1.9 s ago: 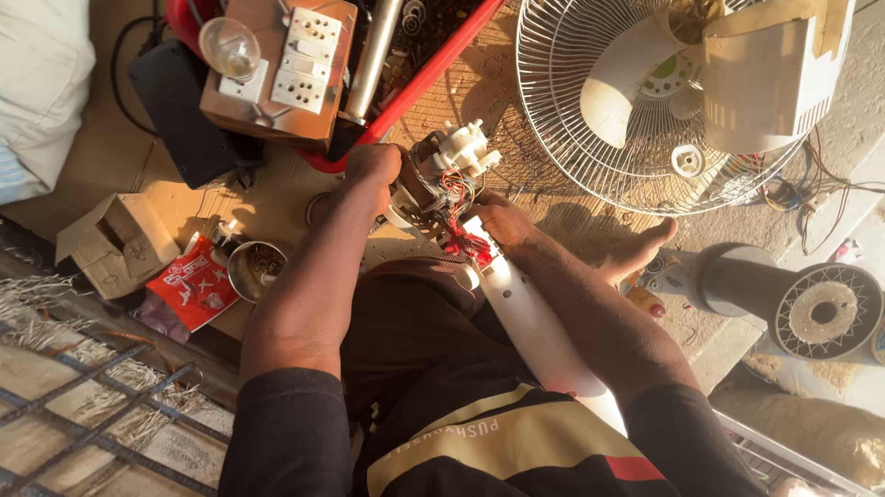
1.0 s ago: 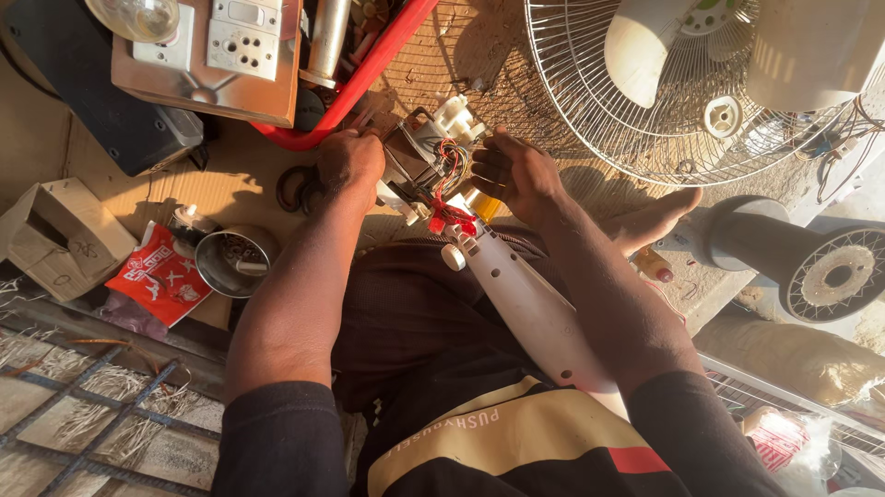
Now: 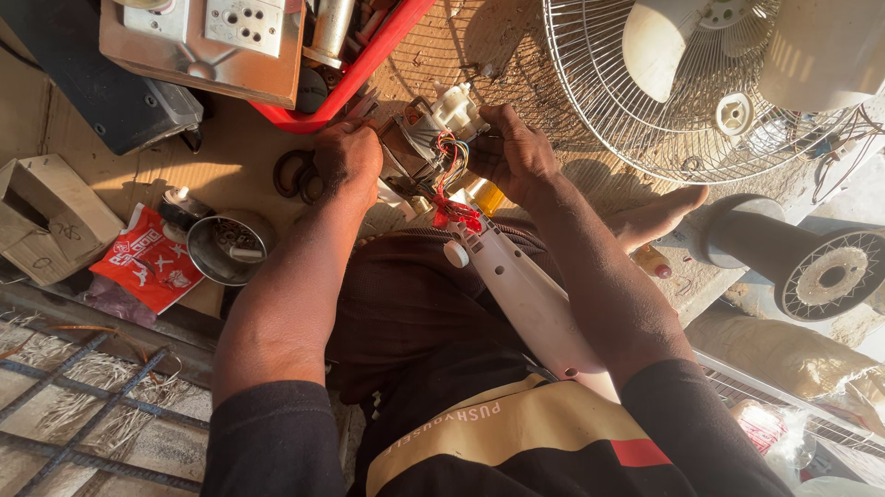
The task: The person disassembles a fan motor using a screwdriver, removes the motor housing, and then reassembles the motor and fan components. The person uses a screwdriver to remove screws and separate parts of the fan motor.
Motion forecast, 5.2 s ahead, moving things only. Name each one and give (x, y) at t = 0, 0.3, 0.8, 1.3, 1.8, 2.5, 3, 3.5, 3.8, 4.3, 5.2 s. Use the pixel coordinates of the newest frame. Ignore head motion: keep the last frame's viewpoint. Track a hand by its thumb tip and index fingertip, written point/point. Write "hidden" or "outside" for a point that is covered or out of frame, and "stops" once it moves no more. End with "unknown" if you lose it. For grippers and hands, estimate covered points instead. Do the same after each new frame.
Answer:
fan motor on white stand column: (430, 152) (429, 153) (422, 167) (416, 165) (414, 160) (413, 167) (412, 165) (412, 166) (414, 167) (412, 164) (417, 159)
short yellow-handled screwdriver: (489, 196) (489, 196) (489, 196) (489, 196) (489, 196) (504, 182) (505, 185) (482, 187) (485, 193) (480, 187) (476, 177)
left hand: (367, 127)/(375, 127) (361, 143)/(371, 127) (386, 124)/(369, 110) (431, 177)/(399, 103) (429, 168)/(399, 104) (443, 165)/(398, 109) (447, 160)/(397, 113) (449, 161)/(396, 109) (456, 159)/(399, 115) (452, 155)/(396, 111) (444, 159)/(403, 104)
right hand: (503, 104)/(479, 115) (488, 113)/(476, 118) (469, 127)/(459, 132) (447, 130)/(448, 138) (446, 125)/(444, 135) (503, 178)/(525, 180) (518, 194)/(514, 173) (492, 189)/(486, 181) (500, 183)/(483, 188) (489, 179)/(474, 206) (480, 192)/(480, 176)

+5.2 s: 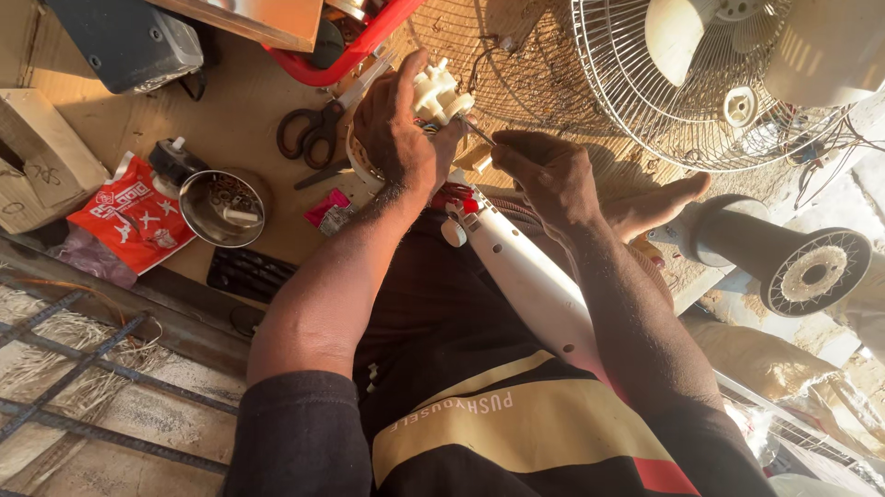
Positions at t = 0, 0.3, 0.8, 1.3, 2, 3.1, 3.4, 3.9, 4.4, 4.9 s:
short yellow-handled screwdriver: (495, 144) (493, 145) (493, 147) (494, 146) (498, 150) (505, 152) (561, 118) (491, 115) (496, 113) (507, 112)
left hand: (459, 125)/(428, 60) (469, 123)/(431, 61) (470, 123)/(429, 63) (466, 122)/(433, 68) (454, 114)/(431, 61) (462, 126)/(429, 63) (449, 134)/(432, 62) stops
right hand: (497, 159)/(497, 144) (501, 152)/(494, 141) (504, 151)/(496, 141) (503, 147)/(490, 138) (491, 149)/(489, 131) (510, 146)/(501, 147) (539, 137)/(550, 122) (463, 119)/(464, 131) (460, 124)/(468, 120) (462, 123)/(473, 109)

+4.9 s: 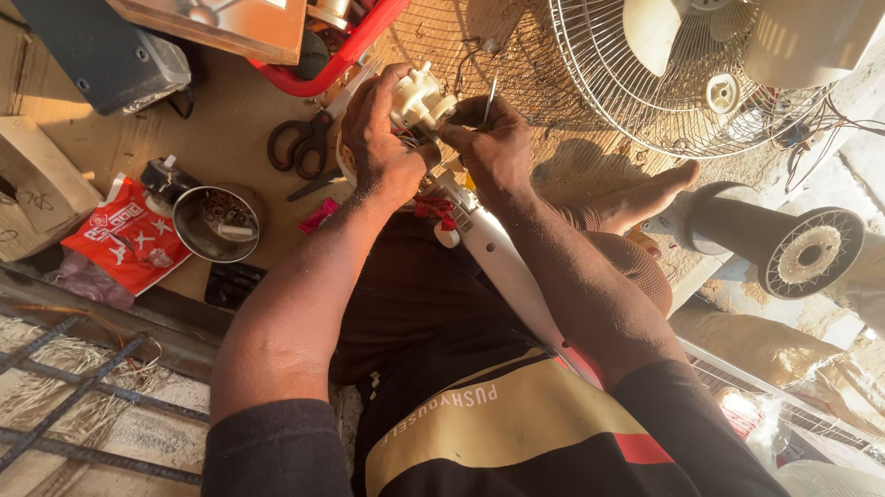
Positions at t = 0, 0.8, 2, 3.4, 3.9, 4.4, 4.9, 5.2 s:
short yellow-handled screwdriver: (488, 113) (553, 125) (500, 124) (475, 124) stops
right hand: (445, 127)/(456, 112) (530, 119)/(530, 116) (462, 134)/(470, 124) (446, 123)/(450, 128) (445, 125)/(453, 122) (451, 123)/(456, 126) (445, 122)/(450, 124) (445, 127)/(453, 123)

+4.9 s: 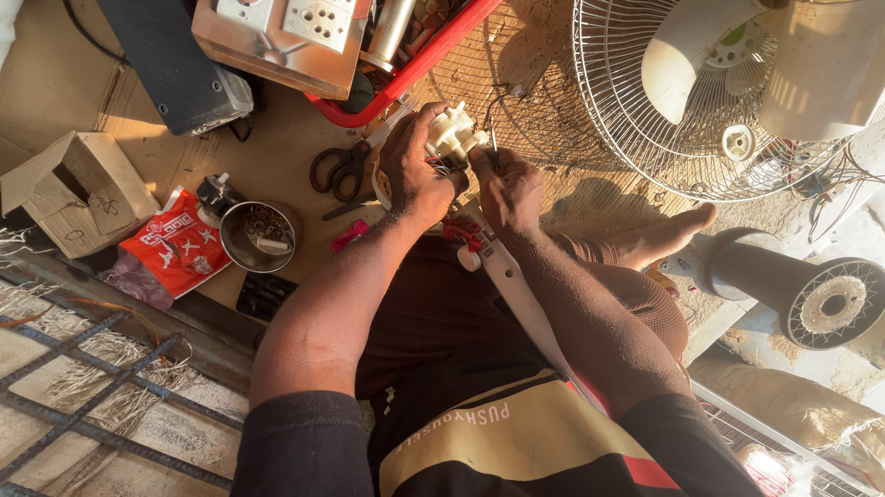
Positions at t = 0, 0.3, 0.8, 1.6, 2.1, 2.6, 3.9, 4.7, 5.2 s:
fan motor on white stand column: (445, 157) (444, 159) (441, 166) (432, 160) (435, 149) (433, 171) (457, 151) stops
short yellow-handled screwdriver: (495, 150) (499, 151) (538, 197) (547, 177) stops
long screwdriver with yellow shaft and green handle: hidden hidden hidden hidden hidden outside hidden hidden (336, 75)
left hand: (460, 168)/(445, 104) (465, 170)/(445, 107) (468, 174)/(445, 110) (448, 169)/(415, 116) (448, 159)/(410, 116) (395, 119)/(379, 99) outside outside outside
right hand: (473, 152)/(478, 154) (472, 156)/(480, 154) (531, 186)/(547, 158) (557, 266)/(510, 226) (594, 313)/(585, 228) (500, 258)/(483, 239) (582, 209)/(569, 190) (592, 199)/(582, 183) (612, 204)/(604, 182)

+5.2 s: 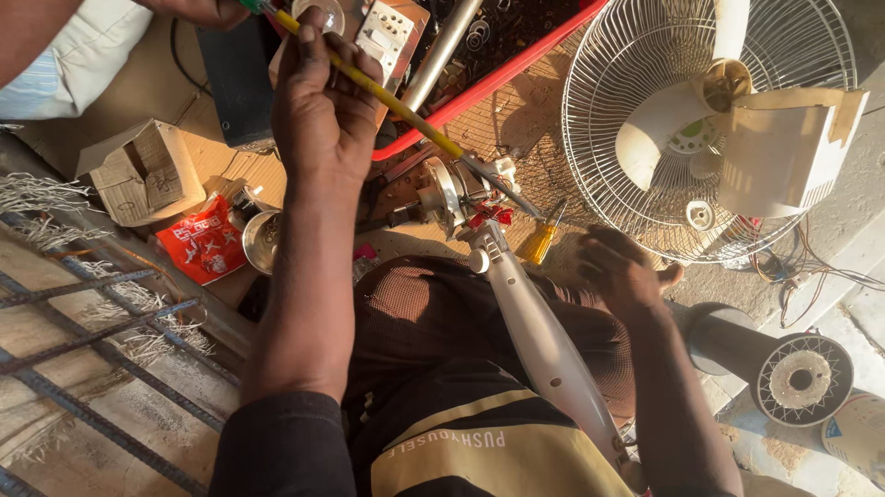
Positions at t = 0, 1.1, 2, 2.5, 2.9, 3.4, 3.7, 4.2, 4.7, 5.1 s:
fan motor on white stand column: (470, 193) (481, 185) (443, 189) stops
long screwdriver with yellow shaft and green handle: (383, 97) (654, 256) (577, 268) (556, 278) (555, 280) (547, 275) (553, 271) (557, 271) (551, 268) (558, 283)
left hand: (302, 33)/(315, 12) (513, 133)/(503, 128) (450, 189)/(447, 132) (468, 183)/(445, 138) (466, 186)/(442, 137) (463, 181)/(442, 140) (469, 181)/(445, 141) (470, 185)/(446, 143) (464, 185)/(445, 133) (469, 187)/(455, 141)
right hand: (597, 241)/(593, 226) (699, 351)/(696, 327) (630, 359)/(630, 343) (621, 362)/(623, 340) (621, 365)/(624, 342) (606, 331)/(590, 352) (603, 348)/(612, 341) (604, 358)/(611, 346) (604, 350)/(608, 326) (629, 324)/(616, 329)

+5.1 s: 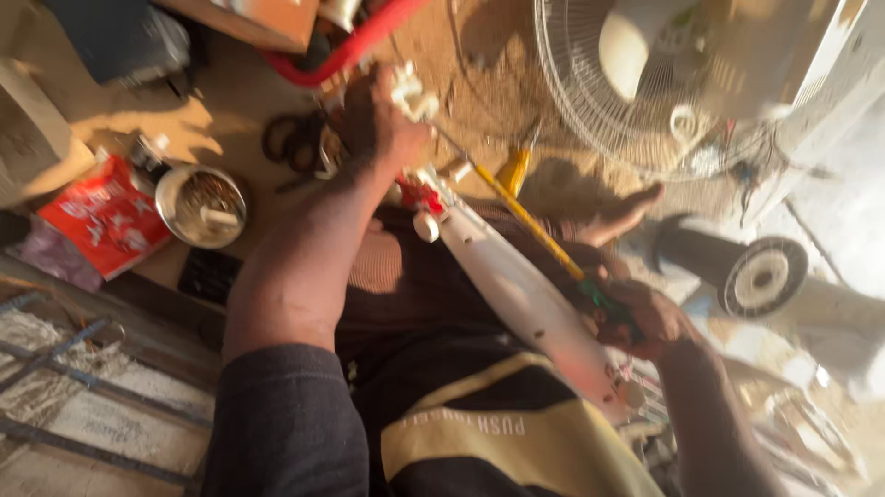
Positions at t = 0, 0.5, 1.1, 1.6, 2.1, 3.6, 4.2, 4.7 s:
left hand: (427, 124)/(405, 65) (425, 64)/(386, 56) (418, 68)/(394, 63) (424, 70)/(398, 67) (427, 74)/(393, 67) (436, 80)/(388, 61) (435, 84)/(389, 62) (434, 72)/(384, 54)
right hand: (610, 269)/(594, 271) (599, 281)/(594, 270) (602, 275)/(595, 269) (588, 289)/(590, 267) (587, 290)/(590, 264) (601, 268)/(592, 259) (583, 285)/(582, 260) (589, 283)/(591, 257)

